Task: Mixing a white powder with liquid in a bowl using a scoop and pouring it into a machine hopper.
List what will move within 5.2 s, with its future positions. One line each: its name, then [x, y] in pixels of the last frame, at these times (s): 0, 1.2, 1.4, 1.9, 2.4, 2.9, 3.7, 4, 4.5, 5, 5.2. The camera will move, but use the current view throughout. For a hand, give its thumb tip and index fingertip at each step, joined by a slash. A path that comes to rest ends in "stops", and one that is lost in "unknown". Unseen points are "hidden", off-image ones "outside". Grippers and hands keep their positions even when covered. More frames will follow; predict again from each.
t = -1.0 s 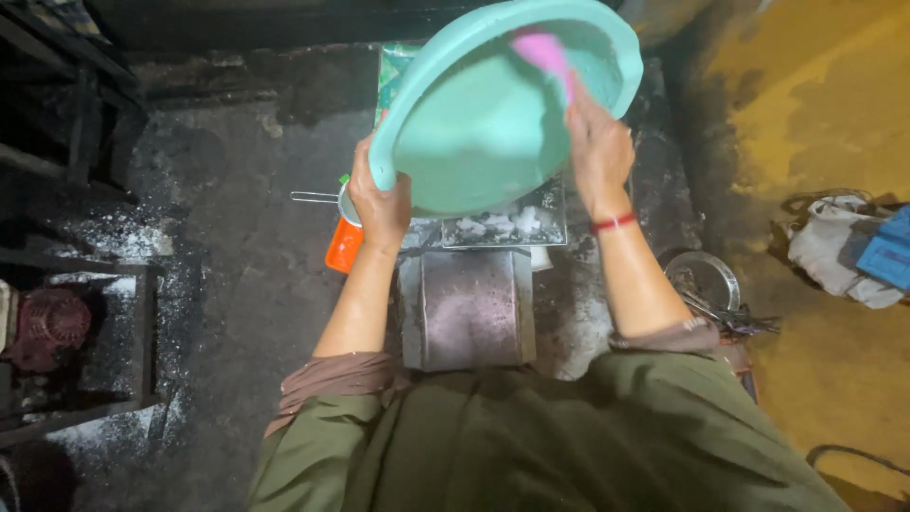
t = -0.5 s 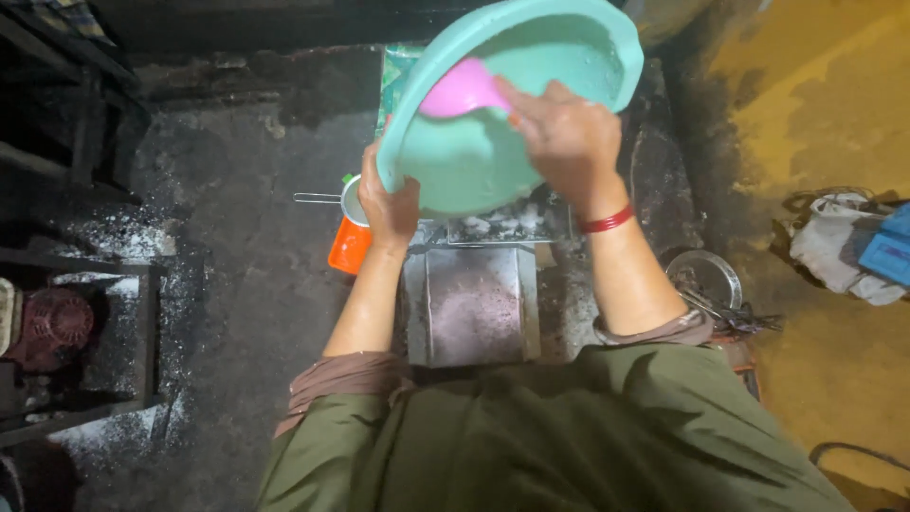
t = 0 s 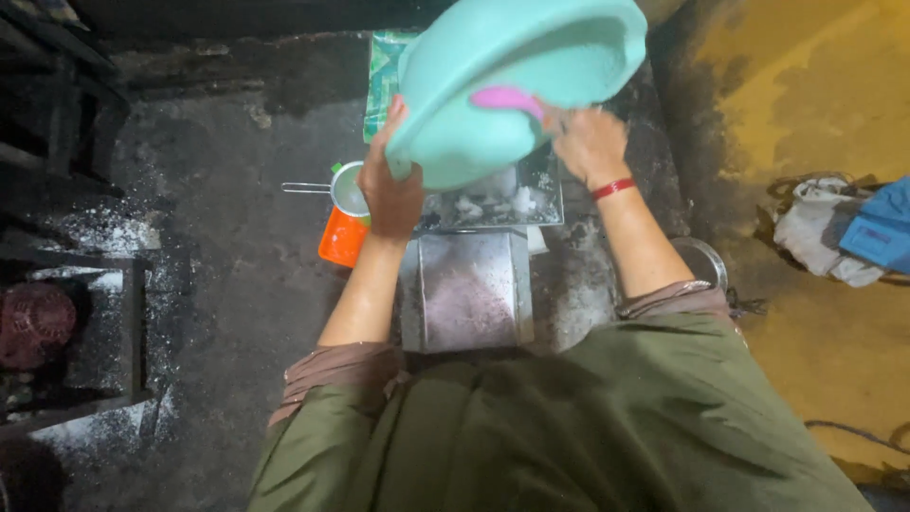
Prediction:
large mint green plastic basin: [512, 85] [286, 186] [275, 258] [235, 284] [249, 301] [255, 295] [266, 293] [263, 313] [276, 336] [258, 391] [241, 387]
pink plastic scoop: [515, 101] [516, 211] [518, 181] [514, 176] [500, 157] [522, 116] [492, 135] [502, 170] [510, 141] [527, 202] [508, 218]
left hand: [402, 172]/[400, 117] [309, 280]/[302, 278] [296, 326]/[292, 331] [272, 353]/[271, 363] [285, 364]/[284, 375] [287, 354]/[284, 364] [294, 364]/[288, 369] [292, 371]/[286, 379] [309, 396]/[306, 408] [294, 434]/[298, 442] [272, 447]/[274, 455]
right hand: [554, 123]/[545, 122] [561, 238]/[563, 243] [567, 217]/[572, 223] [553, 192]/[557, 197] [548, 190]/[555, 198] [565, 155]/[571, 164] [534, 157]/[531, 154] [534, 203]/[547, 200] [564, 185]/[561, 172] [560, 240]/[562, 220] [514, 261]/[519, 240]

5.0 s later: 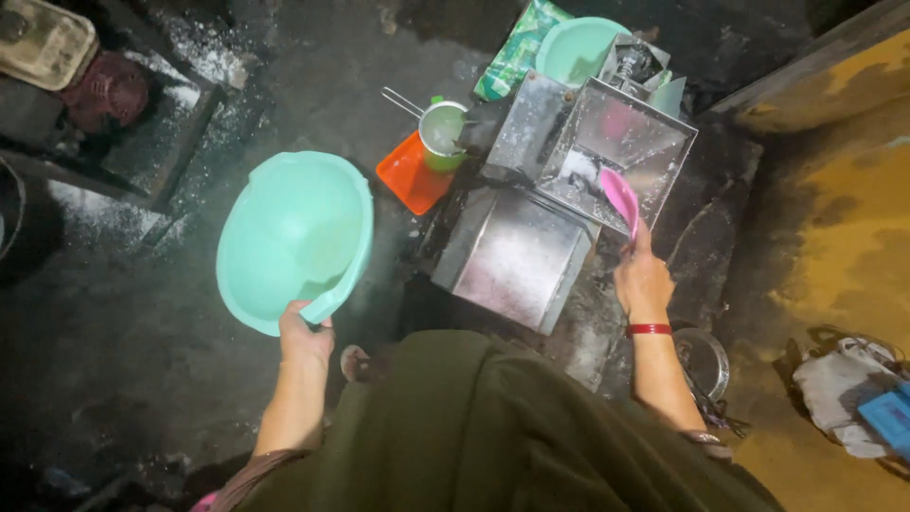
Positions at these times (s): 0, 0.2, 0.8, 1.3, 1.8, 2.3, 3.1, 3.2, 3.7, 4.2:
large mint green plastic basin: [294, 242] [286, 228] [131, 299] [94, 334] [99, 339] [120, 315] [106, 329] [102, 328] [123, 308] [163, 239]
pink plastic scoop: [623, 202] [607, 202] [444, 228] [447, 227] [445, 229] stops
left hand: [306, 295]/[304, 304] [286, 293]/[282, 302] [150, 367]/[150, 374] [148, 436]/[128, 410] [164, 426]/[140, 407] [177, 412]/[158, 391] [155, 425]/[141, 407] [147, 427]/[139, 405] [157, 411]/[152, 387] [170, 337]/[168, 315]
right hand: [635, 250]/[645, 235] [589, 244]/[605, 228] [461, 264]/[471, 222] [462, 261]/[482, 226] [462, 260]/[484, 227] [459, 262]/[481, 227] [459, 261]/[483, 228] [460, 260]/[482, 228] [453, 255]/[481, 227] [451, 248]/[482, 223]

